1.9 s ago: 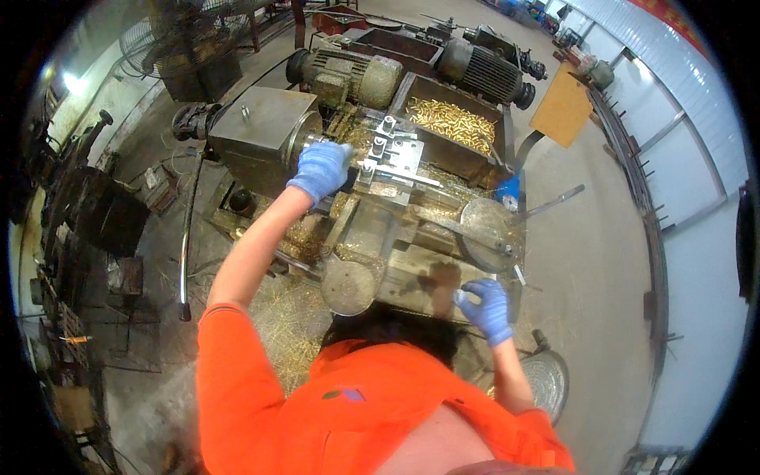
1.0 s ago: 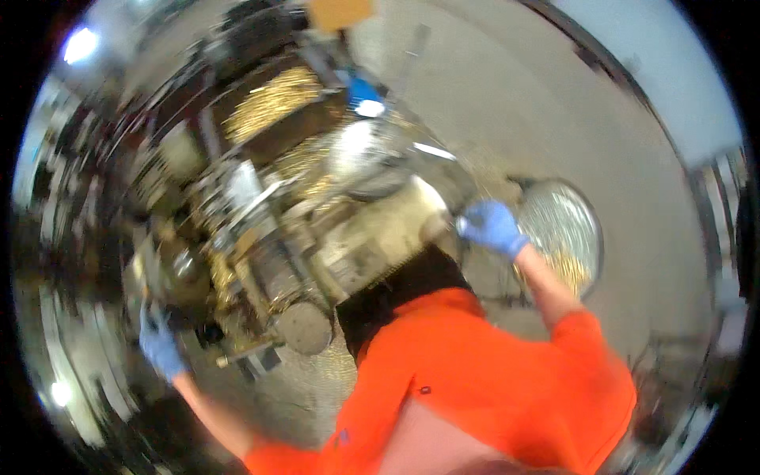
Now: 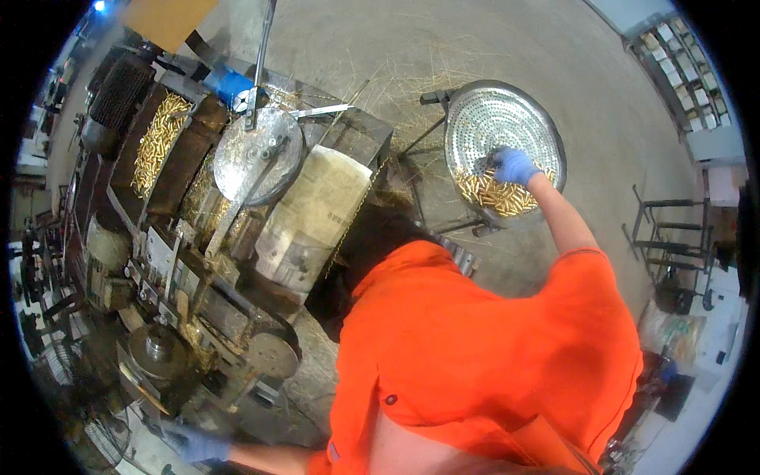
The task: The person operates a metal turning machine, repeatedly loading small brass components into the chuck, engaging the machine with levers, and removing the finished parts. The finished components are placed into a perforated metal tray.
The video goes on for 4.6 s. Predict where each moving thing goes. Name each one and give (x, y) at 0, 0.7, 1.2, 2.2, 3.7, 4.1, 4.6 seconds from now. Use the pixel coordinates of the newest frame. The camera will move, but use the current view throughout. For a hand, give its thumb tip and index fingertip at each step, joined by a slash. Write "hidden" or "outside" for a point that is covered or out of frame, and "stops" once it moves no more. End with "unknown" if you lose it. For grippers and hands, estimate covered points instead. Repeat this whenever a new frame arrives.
long curved steel lever: (233, 437) (233, 437) (233, 437) (233, 437) (218, 429) (213, 442) (210, 441)
small brass component: (490, 170) (352, 205) (265, 287) (237, 298) (163, 318) (163, 310) (159, 321)
left hand: (164, 422)/(160, 422) (193, 353)/(190, 340) (254, 286)/(275, 271) (232, 303)/(248, 296) (274, 433)/(278, 437) (259, 470)/(257, 469) (260, 457)/(255, 464)
right hand: (499, 175)/(496, 163) (363, 231)/(359, 208) (298, 318)/(274, 300) (266, 318)/(246, 310) (180, 323)/(174, 308) (181, 327)/(176, 304) (177, 332)/(169, 311)

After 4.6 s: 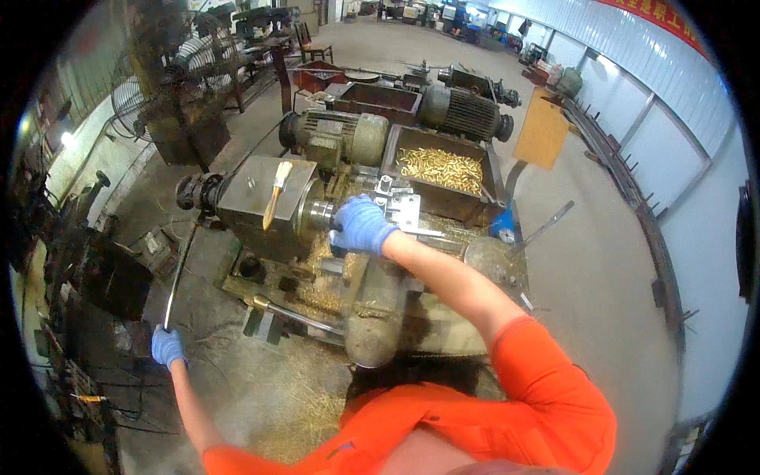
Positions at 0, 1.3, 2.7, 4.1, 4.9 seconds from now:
long curved steel lever: (180, 271) (175, 292) stops
brass-tipped steel lever on a disc: (297, 317) (300, 322) (283, 316) (281, 363) (277, 363)
flat steel lever on a disc: (546, 224) (552, 227) (558, 325) (562, 288) (562, 310)
steel tool slide with bolted cutters: (399, 210) (396, 218) (377, 211) (391, 226) (382, 226)
left hand: (172, 331)/(160, 324) (270, 290)/(263, 292) (246, 272)/(243, 274) (243, 350)/(245, 357) (237, 350)/(238, 355)
right hand: (337, 239)/(349, 228) (528, 255)/(528, 242) (583, 360)/(587, 361) (578, 297)/(583, 291) (588, 328)/(593, 330)

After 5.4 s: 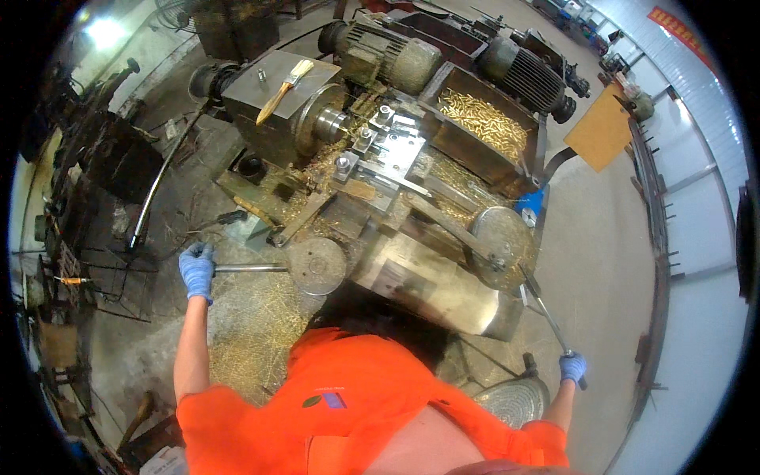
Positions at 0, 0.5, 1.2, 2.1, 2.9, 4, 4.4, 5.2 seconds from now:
brass-tipped steel lever on a disc: (241, 267) (240, 267) (238, 264) (238, 264) (238, 264) (238, 264) (238, 264) (256, 303)
flat steel lever on a disc: (551, 322) (550, 322) (551, 324) (550, 330) (548, 333) (545, 340) (549, 324) (564, 254)
steel tool slide with bolted cutters: (389, 148) (389, 148) (396, 145) (404, 144) (407, 146) (412, 147) (391, 149) (391, 164)
left hand: (209, 242)/(209, 249) (210, 243)/(208, 248) (249, 228)/(244, 228) (249, 227)/(245, 225) (248, 225)/(245, 223) (249, 227)/(245, 222) (176, 272)/(177, 278) (222, 294)/(222, 305)
right hand: (567, 355)/(569, 358) (563, 357)/(566, 360) (562, 360)/(564, 363) (558, 369)/(561, 371) (547, 377)/(554, 378) (538, 379)/(546, 380) (542, 322)/(550, 322) (560, 255)/(567, 245)

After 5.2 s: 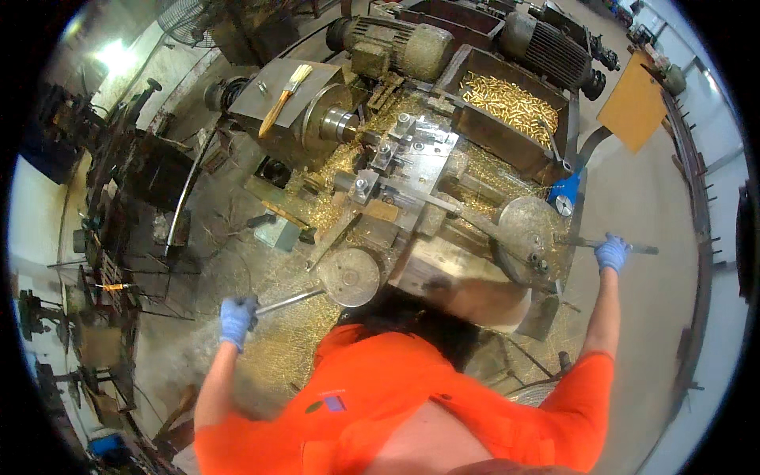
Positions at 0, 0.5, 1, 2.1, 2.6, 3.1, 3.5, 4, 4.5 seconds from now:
brass-tipped steel lever on a disc: (280, 304) (291, 320) (287, 313) (271, 319) (271, 319) (295, 303) (304, 301) (303, 300) (295, 320)
flat steel lever on a disc: (606, 246) (604, 283) (595, 314) (603, 316) (595, 321) (594, 326) (591, 327) (584, 332) (602, 300)
steel tool slide with bolted cutters: (413, 158) (407, 162) (407, 154) (456, 151) (444, 152) (424, 153) (425, 155) (417, 155) (414, 157)
left hand: (253, 294)/(254, 305) (263, 323)/(268, 335) (268, 312)/(270, 324) (345, 213)/(346, 199) (301, 269)/(297, 262) (315, 311)/(307, 300) (318, 309)/(313, 304) (314, 310)/(309, 304) (263, 318)/(266, 327)
right hand: (601, 247)/(609, 236) (600, 281)/(606, 277) (588, 308)/(595, 309) (602, 358)/(607, 360) (595, 362)/(601, 364) (592, 369)/(598, 370) (586, 374)/(592, 375) (573, 378)/(580, 380) (592, 293)/(601, 289)

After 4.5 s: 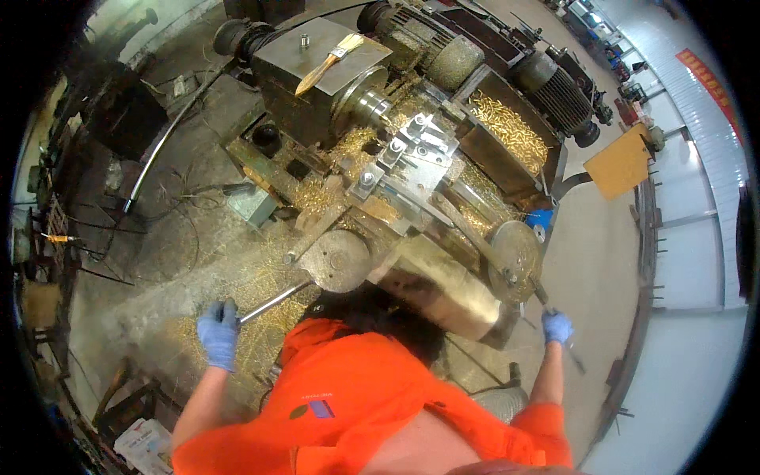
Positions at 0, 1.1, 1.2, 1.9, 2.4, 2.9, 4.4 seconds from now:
long curved steel lever: (163, 139) (163, 139) (163, 139) (163, 139) (163, 139) (163, 139) (179, 122)
brass-tipped steel lever on a disc: (267, 306) (278, 203) (276, 202) (288, 211) (299, 212) stops
flat steel lever on a disc: (555, 321) (535, 332) (529, 330) (568, 286) (580, 255) stops
steel tool slide with bolted cutters: (416, 158) (432, 134) (431, 130) (444, 141) (450, 148) stops
left hand: (231, 300)/(232, 311) (263, 135)/(258, 142) (262, 133)/(257, 141) (272, 147)/(267, 155) (283, 150)/(274, 152) (251, 173)/(245, 170) (142, 188)/(135, 186)
right hand: (546, 314)/(554, 311) (527, 324)/(535, 325) (521, 328)/(530, 329) (556, 281)/(567, 272) (483, 162)/(484, 152) (571, 321)/(581, 317) (370, 141)/(388, 132)

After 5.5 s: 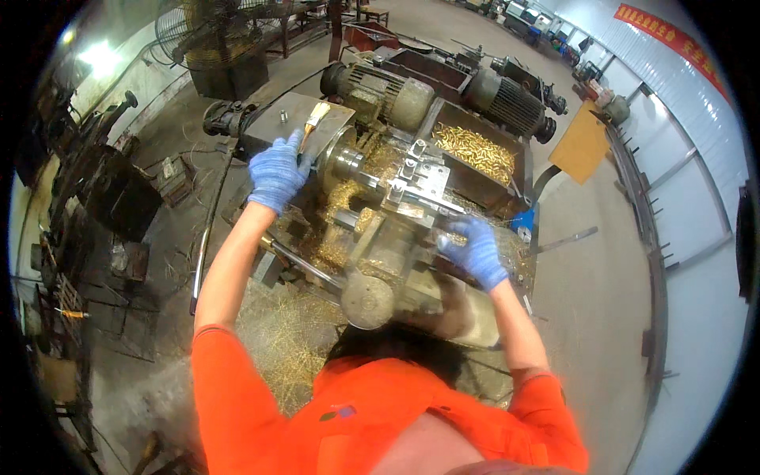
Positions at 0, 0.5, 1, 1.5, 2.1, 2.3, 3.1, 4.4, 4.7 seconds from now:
wooden-handled paintbrush: (308, 131) (324, 169) (382, 169) (392, 132) (390, 143) (392, 116) (309, 128) stops
small brass component: (452, 239) (469, 272) (477, 290) (485, 295) (498, 310) (498, 311) (505, 321) (492, 414) hidden
left hand: (305, 152)/(289, 131) (317, 173)/(315, 164) (386, 176)/(379, 173) (397, 138)/(388, 139) (391, 149)/(386, 147) (394, 114)/(387, 115) (288, 145)/(282, 133) (221, 142)/(216, 149) (216, 149)/(212, 149)
right hand: (445, 237)/(451, 224) (462, 276)/(469, 267) (470, 293)/(477, 284) (478, 296)/(485, 289) (488, 308)/(494, 304) (487, 309)/(494, 305) (504, 324)/(510, 322) (474, 424)/(483, 418) (469, 423)/(482, 415)

